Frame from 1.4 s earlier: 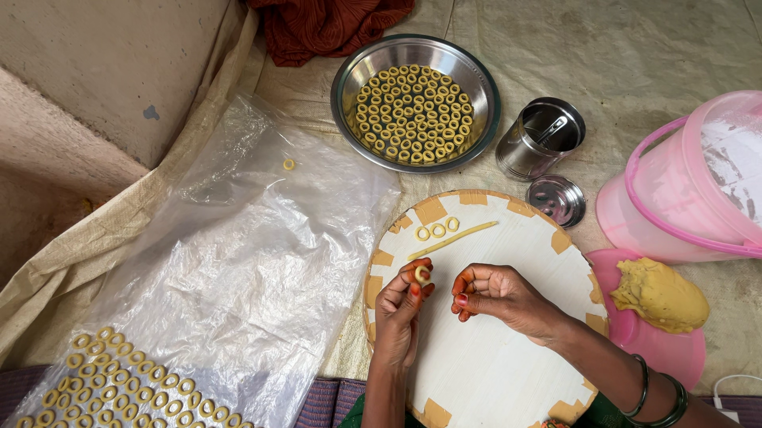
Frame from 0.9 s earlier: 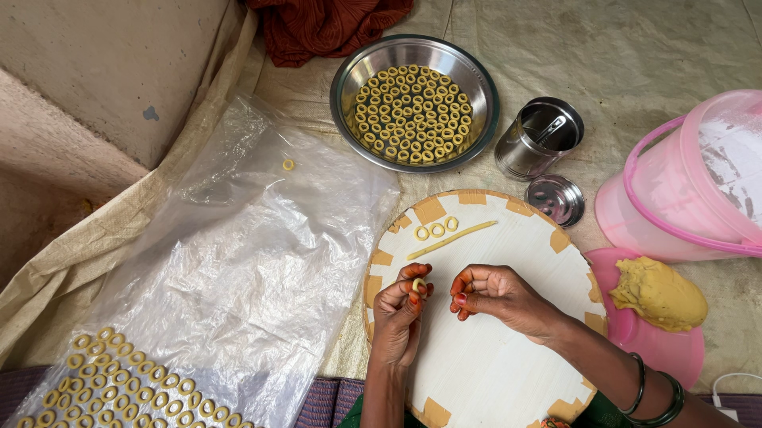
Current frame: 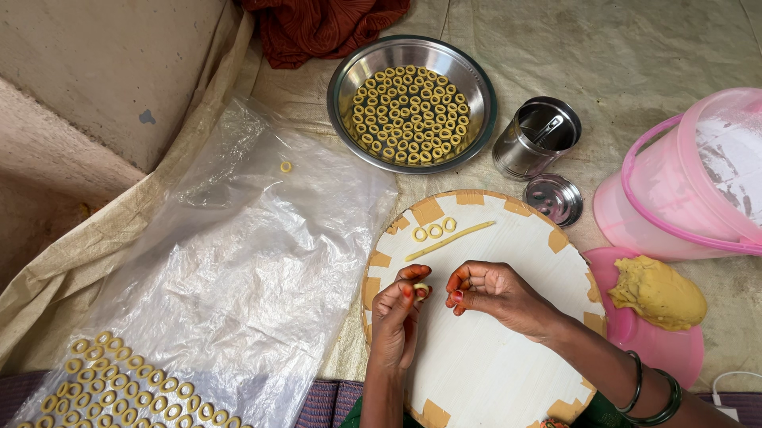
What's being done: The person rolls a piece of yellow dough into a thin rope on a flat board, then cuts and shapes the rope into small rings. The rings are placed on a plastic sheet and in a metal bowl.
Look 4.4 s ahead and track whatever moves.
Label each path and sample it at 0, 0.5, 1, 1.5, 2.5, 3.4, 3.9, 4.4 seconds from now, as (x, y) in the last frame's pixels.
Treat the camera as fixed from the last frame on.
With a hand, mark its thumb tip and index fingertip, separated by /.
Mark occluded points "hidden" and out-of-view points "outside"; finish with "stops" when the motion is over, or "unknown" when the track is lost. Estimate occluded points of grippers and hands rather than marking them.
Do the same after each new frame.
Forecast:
small yellow dough ring: (420, 291) (458, 297) (469, 275) (455, 205) stops
small coiled yellow dough ring: hidden hidden (406, 273) (406, 273) (406, 273) (427, 221) (433, 209) (438, 210)
left hand: (410, 285)/(425, 287) (466, 308)/(457, 294) (440, 289)/(433, 282) (394, 281)/(394, 274) (384, 281)/(384, 271) (360, 282)/(356, 264) stops
right hand: (454, 298)/(449, 296) (461, 279)/(443, 281) (464, 260)/(450, 263) (466, 187)/(458, 191) (478, 206)/(478, 200) (406, 287)/(403, 278) (439, 210)/(435, 201) (471, 230)/(468, 216)

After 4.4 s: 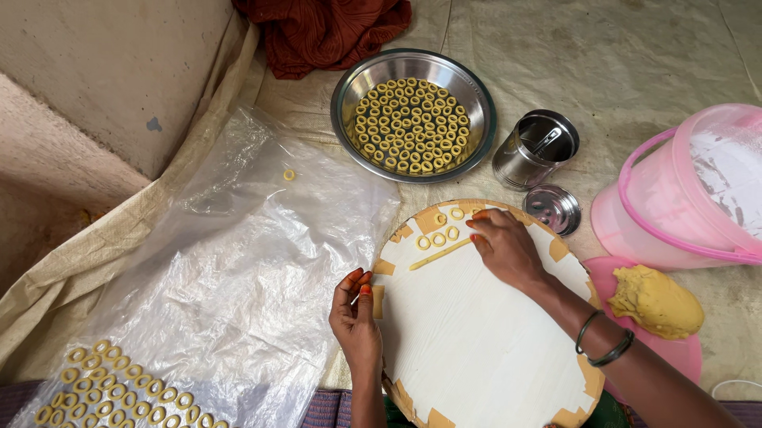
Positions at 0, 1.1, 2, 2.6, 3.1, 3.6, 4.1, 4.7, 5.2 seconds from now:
yellow dough rope: (454, 248) (494, 290) (508, 318) (504, 342) (487, 287) (498, 337) (481, 291) (480, 286) (489, 335)
left hand: (366, 288)/(362, 271) (386, 289)/(375, 267) (412, 287)/(398, 257) (389, 283)/(383, 259) (374, 282)/(378, 258) stops
right hand: (473, 238)/(470, 225) (504, 258)/(503, 238) (424, 310)/(429, 260) (426, 370)/(431, 310) (413, 245)/(419, 201) (420, 374)/(414, 314) (440, 269)/(448, 225) (444, 264)/(448, 220) (462, 372)/(462, 313)

